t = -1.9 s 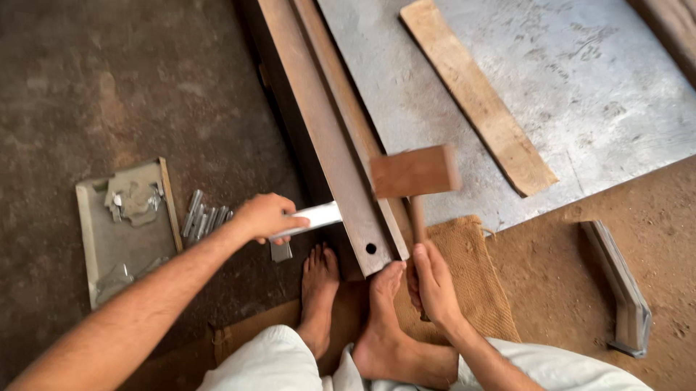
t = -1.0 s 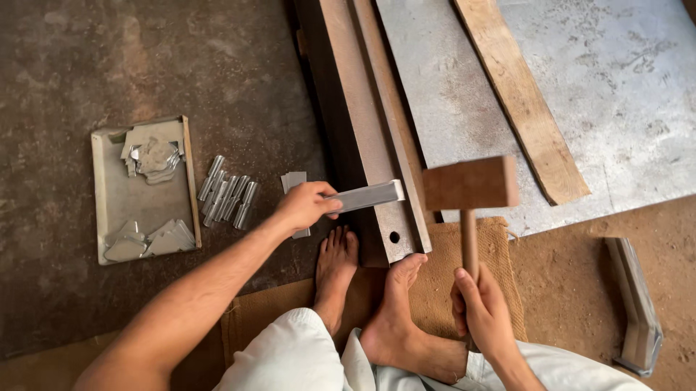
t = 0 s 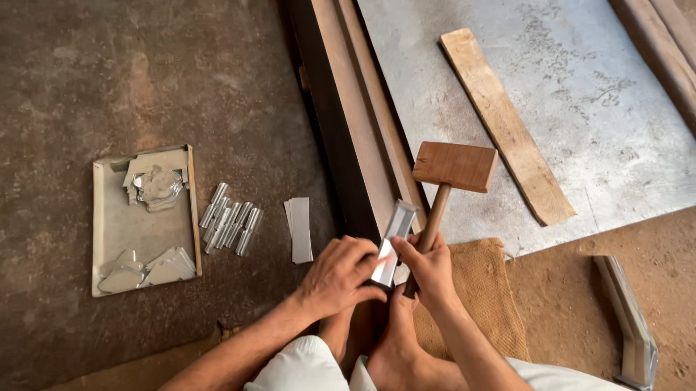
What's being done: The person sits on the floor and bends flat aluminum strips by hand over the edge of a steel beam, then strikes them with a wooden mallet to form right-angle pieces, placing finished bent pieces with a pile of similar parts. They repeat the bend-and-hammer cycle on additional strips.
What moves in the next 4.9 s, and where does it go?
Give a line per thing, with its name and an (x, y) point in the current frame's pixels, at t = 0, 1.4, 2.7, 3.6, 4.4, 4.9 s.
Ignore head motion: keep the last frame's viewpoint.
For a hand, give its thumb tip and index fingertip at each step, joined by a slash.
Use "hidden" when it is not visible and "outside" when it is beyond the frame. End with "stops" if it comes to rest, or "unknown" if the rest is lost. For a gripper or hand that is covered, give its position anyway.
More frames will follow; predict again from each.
wooden mallet: (447, 185) (460, 206) (442, 276) hidden (441, 274) (441, 274)
aluminum strip: (394, 243) (372, 222) (366, 234) (422, 228) (514, 207) (534, 173)
left hand: (382, 279)/(380, 246) (359, 190)/(358, 186) (381, 237)/(374, 233) (411, 224)/(390, 217) (287, 225)/(267, 217) (310, 227)/(278, 217)
right hand: (395, 239)/(410, 238) (441, 249)/(435, 267) (438, 305)/(451, 292) (436, 229)/(431, 222) (527, 218)/(535, 213) (536, 184)/(544, 182)

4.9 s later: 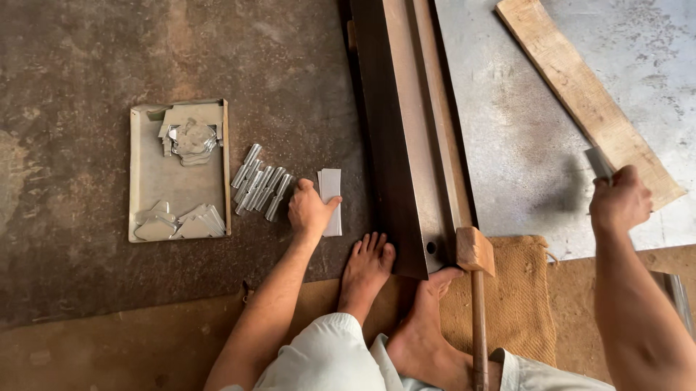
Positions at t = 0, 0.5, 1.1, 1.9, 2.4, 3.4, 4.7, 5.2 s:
aluminum strip: (601, 168) (571, 204) stops
aluminum strip: (332, 201) (330, 202) (327, 204) (370, 235) (376, 238) (383, 238) (395, 229) (385, 227)
left hand: (340, 198)/(309, 184) (338, 199)/(307, 186) (340, 202)/(320, 191) (375, 234)/(376, 182) (376, 235)/(378, 184) (376, 240)/(375, 190) (355, 214)/(339, 169) (386, 231)/(394, 187)
right hand: (598, 180)/(608, 180) (486, 201)/(500, 198) (358, 247)/(368, 238) (375, 263)/(368, 235) (381, 266)/(371, 240) (380, 268)/(371, 239) (386, 257)/(384, 234) (387, 271)/(392, 224)

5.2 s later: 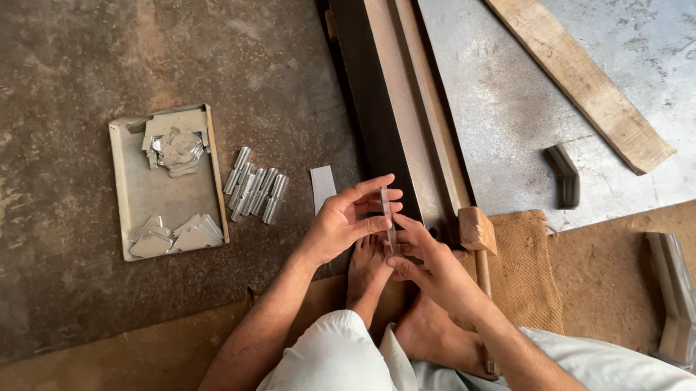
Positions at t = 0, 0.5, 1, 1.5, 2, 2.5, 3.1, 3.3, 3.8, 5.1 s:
wooden mallet: (480, 249) (480, 249) (478, 248) (466, 213) (456, 201) (579, 194) (532, 150) (482, 120) (468, 160) (455, 161)
aluminum strip: (388, 219) (398, 200) (383, 169) (400, 168) stops
left hand: (388, 223)/(391, 178) (391, 172)/(394, 179) (373, 143)/(373, 151) (387, 143)/(396, 146) (385, 141)/(388, 139) (386, 142)/(390, 144) (386, 141)/(389, 144) (386, 143)/(388, 144) (385, 143)/(390, 151) (389, 146)/(391, 153)
right hand: (392, 263)/(392, 215) (400, 225)/(408, 192) (467, 296)/(482, 276) (468, 276)/(471, 277) (496, 255)/(489, 267) (507, 247)/(497, 256) (482, 204)/(478, 216) (473, 195)/(472, 207) (482, 215)/(474, 225) (475, 220)/(472, 242)

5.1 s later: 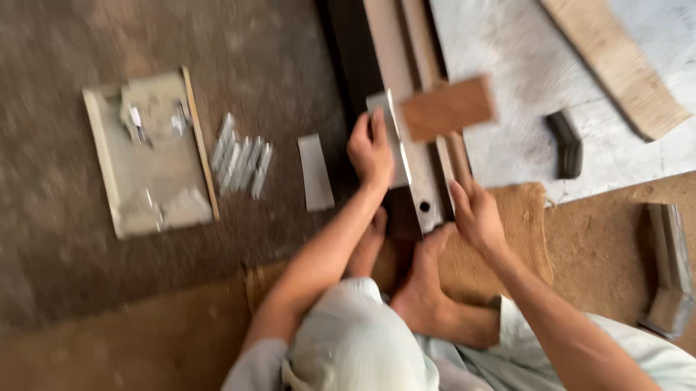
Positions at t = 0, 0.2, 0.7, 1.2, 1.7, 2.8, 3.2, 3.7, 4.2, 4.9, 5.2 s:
wooden mallet: (451, 128) (485, 206) (483, 214) (483, 214) (456, 163) (467, 170) (510, 155) (458, 130) (509, 139) (475, 204) (475, 205)
aluminum strip: (390, 140) (397, 164) (425, 187) (375, 145) (395, 147) (395, 145) (395, 146) (393, 145) (394, 146) (429, 224) (442, 170)
left hand: (381, 112)/(384, 121) (402, 136)/(400, 144) (406, 150)/(400, 147) (356, 107)/(363, 119) (374, 109)/(385, 127) (376, 107)/(383, 121) (378, 108)/(384, 112) (378, 107)/(383, 120) (381, 105)/(382, 120) (432, 249)/(450, 257) (414, 210)/(406, 163)
right hand: (471, 191)/(468, 214) (486, 246)/(496, 256) (427, 232)/(437, 200) (474, 252)/(498, 236) (453, 223)/(458, 231) (486, 219)/(485, 226) (489, 223)/(480, 236) (481, 181)/(475, 179) (485, 184)/(470, 209) (461, 223)/(445, 217) (440, 183)/(441, 178)

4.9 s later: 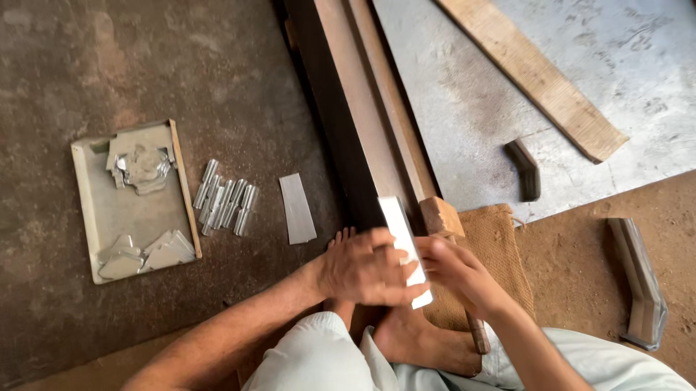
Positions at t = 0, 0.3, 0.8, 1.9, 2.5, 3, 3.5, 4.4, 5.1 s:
wooden mallet: (446, 230) (446, 231) (446, 232) (499, 202) (570, 288) (429, 214) (422, 139) (599, 194) (470, 153)
aluminum strip: (405, 251) (411, 200) (365, 172) (370, 174) (372, 173) (371, 174) (376, 183) stops
left hand: (408, 275)/(424, 281) (385, 237)/(373, 194) (357, 148)/(352, 143) (362, 146)/(356, 145) (361, 146)/(356, 145) (363, 147)/(356, 145) (368, 154)/(362, 154) (381, 207)/(376, 207) (380, 202)/(376, 203)
right hand: (434, 249)/(421, 244) (411, 212)/(411, 207) (437, 245)/(456, 223) (465, 276)/(468, 280) (468, 307)/(468, 295) (440, 285)/(449, 284) (406, 223)/(416, 226) (460, 250)/(455, 247) (439, 228)/(445, 232)

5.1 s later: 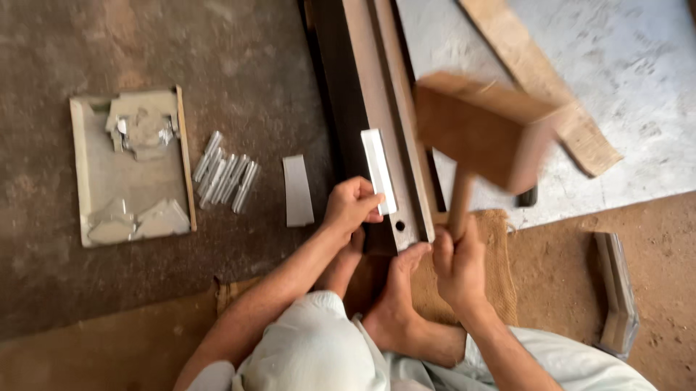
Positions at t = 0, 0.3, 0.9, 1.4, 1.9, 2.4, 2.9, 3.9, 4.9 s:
wooden mallet: (478, 152) (453, 150) (434, 135) (440, 183) (443, 126) (436, 154) (482, 192) (478, 148) (490, 184)
aluminum strip: (378, 172) (380, 173) (390, 201) (371, 170) (370, 168) (368, 167) (366, 178) stops
left hand: (381, 193)/(377, 194) (383, 195)/(377, 197) (383, 212)/(393, 200) (371, 174)/(366, 173) (371, 173)/(362, 173) (371, 173)/(359, 173) (367, 193)/(341, 151) (365, 156)/(358, 153) (367, 155)/(355, 155)
right hand: (439, 223)/(444, 228) (434, 221)/(443, 224) (405, 227)/(417, 228) (436, 250)/(446, 252) (436, 201)/(442, 211) (439, 223)/(441, 231) (459, 254)/(460, 267) (458, 230)/(455, 239) (448, 238)/(447, 247)

